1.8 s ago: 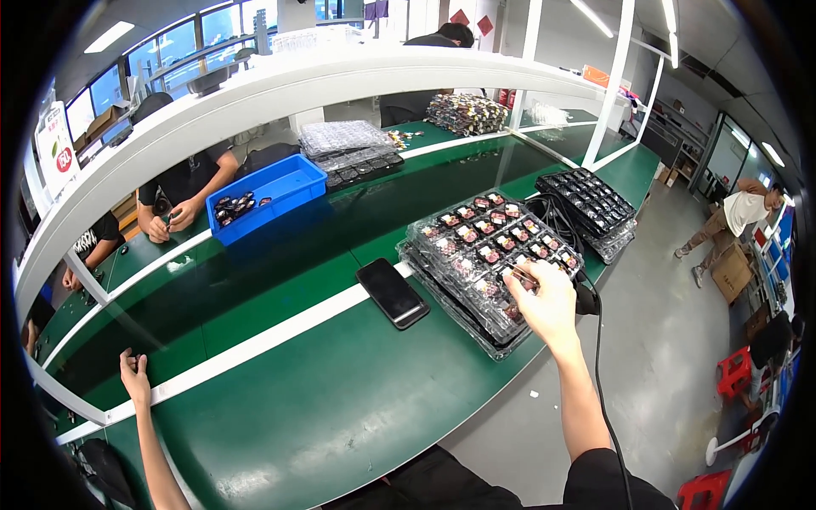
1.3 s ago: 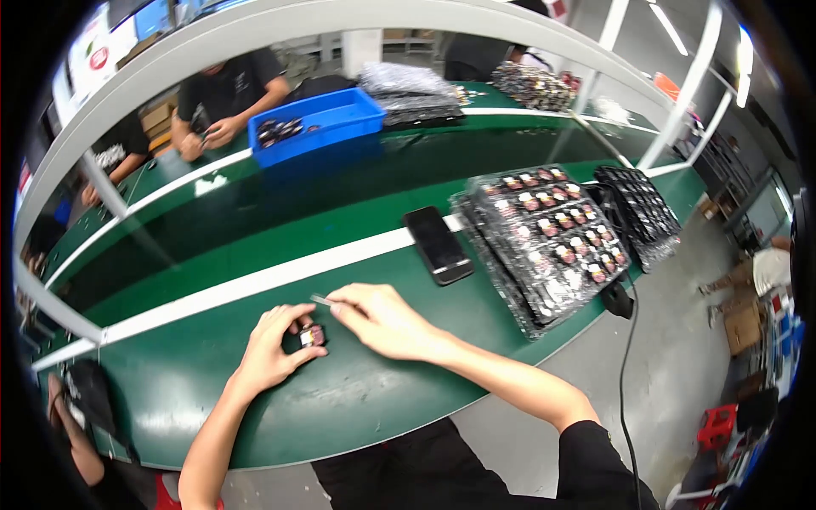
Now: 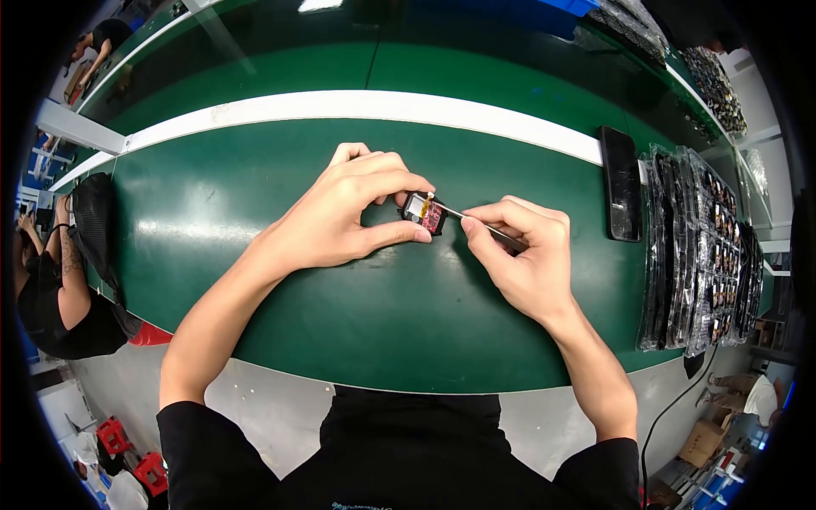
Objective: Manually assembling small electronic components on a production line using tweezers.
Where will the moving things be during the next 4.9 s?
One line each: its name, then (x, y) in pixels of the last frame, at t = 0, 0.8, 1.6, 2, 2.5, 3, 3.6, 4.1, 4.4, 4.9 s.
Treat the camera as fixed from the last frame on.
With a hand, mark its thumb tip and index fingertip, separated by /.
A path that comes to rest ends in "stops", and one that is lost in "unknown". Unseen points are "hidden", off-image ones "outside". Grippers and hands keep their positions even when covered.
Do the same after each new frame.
metal tweezers: (477, 223) (477, 222) (475, 222) (471, 227) (467, 230) (469, 232) (473, 234) (475, 220) (452, 233) (434, 222)
black watch case with red circuit board: (425, 213) (422, 210) (416, 216) (415, 221) (414, 225) (412, 223) (410, 224) (415, 225) (424, 234) (421, 229)
left hand: (414, 244)/(429, 195) (415, 241)/(423, 194) (399, 245)/(419, 198) (408, 251)/(424, 208) (403, 254)/(417, 213) (403, 253)/(414, 211) (401, 258)/(411, 212) (411, 260)/(425, 212) (409, 261)/(437, 196) (388, 268)/(413, 187)
right hand: (466, 224)/(466, 220) (466, 222)/(463, 208) (467, 224)/(462, 213) (466, 229)/(461, 219) (463, 230)/(459, 224) (457, 232)/(453, 224) (461, 232)/(455, 225) (459, 230)/(464, 211) (433, 258)/(444, 216) (423, 250)/(441, 217)

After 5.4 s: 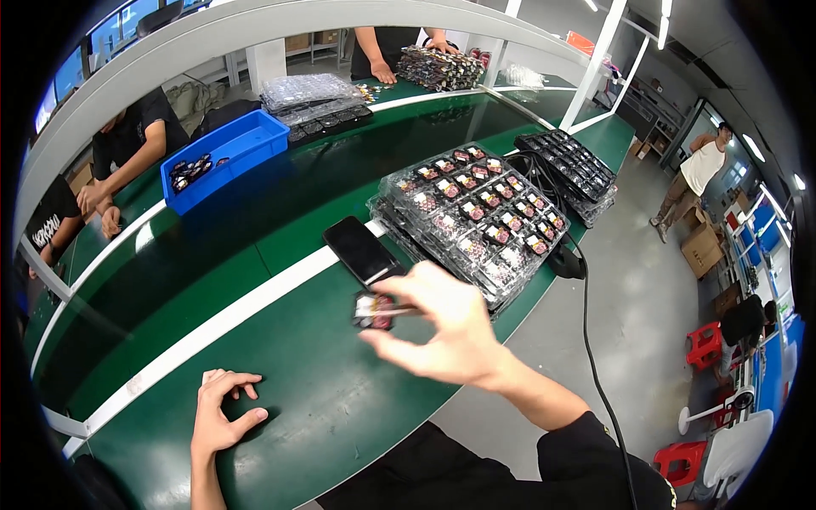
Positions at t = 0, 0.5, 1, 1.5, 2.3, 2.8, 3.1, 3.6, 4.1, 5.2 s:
metal tweezers: (395, 311) (540, 258) (347, 327) (294, 320) (301, 323) (306, 318) (302, 318) (302, 321) (302, 320) (279, 323)
black watch case with red circuit board: (372, 311) (526, 256) hidden hidden hidden hidden hidden hidden hidden hidden
black watch case with red circuit board: hidden hidden hidden hidden hidden hidden hidden hidden (68, 401) (221, 374)
left hand: (267, 418)/(257, 384) (268, 414)/(260, 386) (280, 398)/(272, 381) (277, 390)/(270, 388) (276, 388)/(270, 384) (277, 386)/(270, 384) (274, 386)/(268, 385) (117, 370)/(106, 359) (89, 391)/(78, 388) (270, 382)/(253, 345)
right hand: (374, 330)/(380, 289) (518, 260)/(535, 244) (343, 336)/(338, 318) (291, 327)/(289, 317) (300, 329)/(296, 318) (304, 325)/(294, 307) (302, 323)/(296, 309) (298, 326)/(293, 313) (297, 327)/(292, 315) (280, 326)/(280, 324)

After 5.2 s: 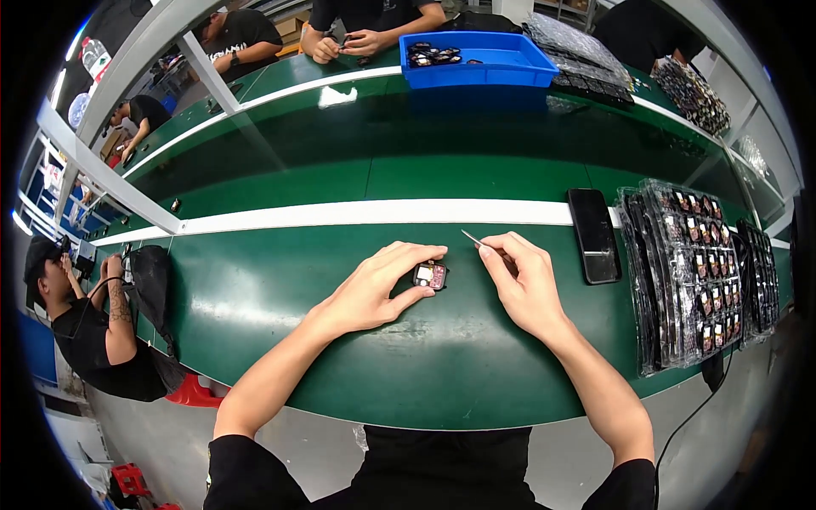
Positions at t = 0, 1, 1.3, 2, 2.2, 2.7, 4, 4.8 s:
metal tweezers: (485, 247) (471, 296) (470, 293) (467, 294) (460, 294) (459, 291) (465, 298) (463, 300)
black watch case with red circuit board: (430, 275) (423, 283) (424, 285) (426, 279) (424, 279) (423, 281) (418, 289) (419, 288)
left hand: (433, 296)/(445, 252) (423, 316)/(432, 283) (423, 313)/(434, 281) (419, 311)/(426, 276) (418, 311)/(426, 278) (414, 310)/(423, 277) (407, 316)/(423, 291) (406, 316)/(422, 290)
right hand: (484, 251)/(483, 248) (467, 298)/(466, 295) (465, 294)/(464, 291) (465, 298)/(460, 283) (458, 296)/(452, 281) (461, 296)/(456, 284) (460, 299)/(457, 294) (459, 301)/(453, 292)

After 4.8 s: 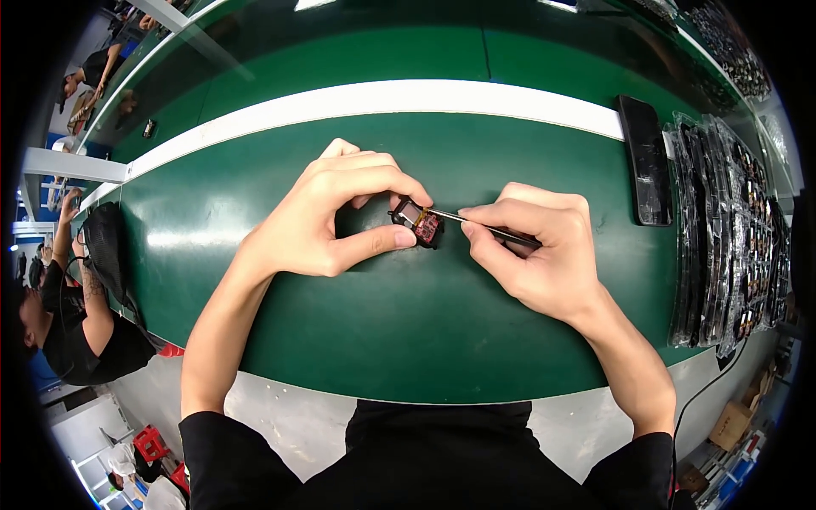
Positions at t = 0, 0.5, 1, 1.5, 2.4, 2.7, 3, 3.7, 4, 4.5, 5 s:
metal tweezers: (479, 226) (480, 232) (507, 177) (468, 215) (676, 313) (744, 332) (742, 296) (504, 180) (473, 185) (489, 215) (484, 222)
black watch case with red circuit board: (417, 222) (420, 223) (428, 214) (439, 226) (682, 331) (741, 326) (737, 289) (750, 302) hidden hidden hidden
black watch case with red circuit board: (149, 127) (149, 127) (149, 127) (149, 127) (177, 108) (184, 104) (217, 86) (400, 209) (389, 197) (412, 210) (419, 215)
left hand: (396, 246)/(418, 209) (402, 245)/(422, 210) (416, 247)/(437, 194) (436, 257)/(437, 197) (213, 96)/(195, 70) (192, 97)/(185, 91) (221, 89)/(216, 77) (424, 216)/(419, 160) (405, 222)/(407, 161) (413, 246)/(427, 187) (416, 247)/(431, 192)
right hand: (473, 227)/(465, 214) (474, 233)/(466, 223) (508, 186)/(505, 176) (449, 248)/(458, 200) (626, 328)/(693, 291) (726, 323)/(743, 322) (725, 285)/(741, 285) (507, 191)/(504, 179) (471, 192)/(465, 185) (480, 214)/(475, 201) (476, 223)/(471, 215)

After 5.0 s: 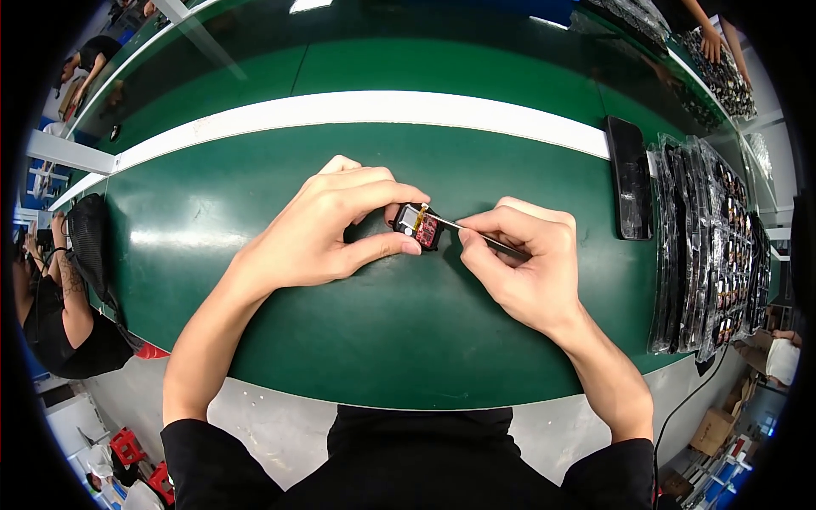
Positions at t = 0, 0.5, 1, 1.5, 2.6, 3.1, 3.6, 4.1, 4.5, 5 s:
left hand: (407, 256)/(425, 203) (406, 252)/(419, 205) (402, 249)/(415, 206) (388, 254)/(414, 207) (395, 251)/(411, 201) (399, 251)/(414, 203) (384, 256)/(411, 210) (387, 261)/(411, 215) (391, 261)/(409, 217) (393, 262)/(409, 223)

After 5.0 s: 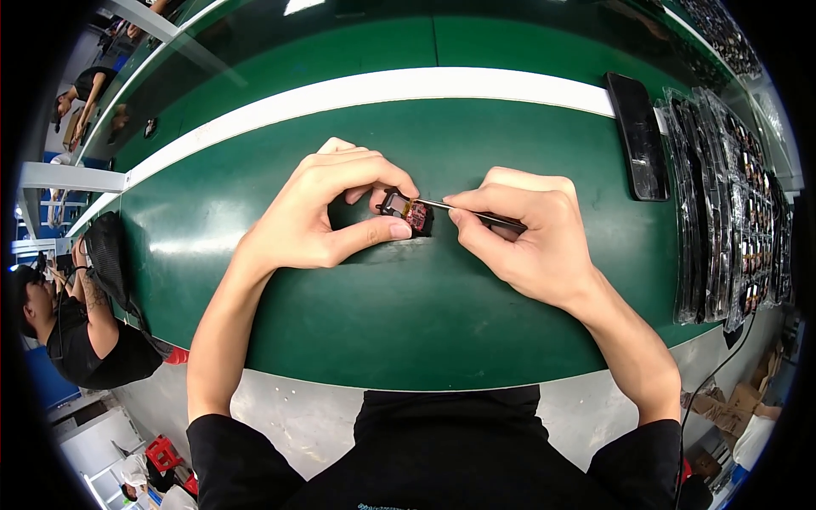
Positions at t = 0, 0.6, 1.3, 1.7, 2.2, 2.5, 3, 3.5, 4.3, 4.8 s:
metal tweezers: (469, 213) (467, 217) (451, 199) (446, 199) (457, 207) (642, 157) (733, 102) (727, 107) (506, 162) (482, 172)
black watch case with red circuit board: (404, 212) (403, 211) (419, 207) (427, 208) (437, 209) (608, 138) (727, 101) (715, 113) hidden hidden
black watch case with red circuit board: (150, 126) (150, 126) (150, 126) (150, 126) (150, 126) (150, 126) (150, 126) (150, 126) (150, 126) (183, 103)
left hand: (397, 240)/(409, 199) (400, 236)/(406, 199) (390, 237)/(427, 170) (395, 227)/(433, 173) (383, 227)/(413, 168) (385, 229)/(413, 170) (392, 230)/(416, 179) (394, 230)/(413, 189) (310, 128)/(326, 108) (212, 123)/(207, 102)
right hand: (464, 216)/(458, 205) (460, 217)/(448, 206) (429, 240)/(436, 184) (433, 237)/(439, 186) (438, 235)/(453, 182) (594, 179)/(639, 113) (723, 109)/(730, 100) (709, 111)/(719, 120) (474, 176)/(490, 178) (466, 182)/(481, 183)

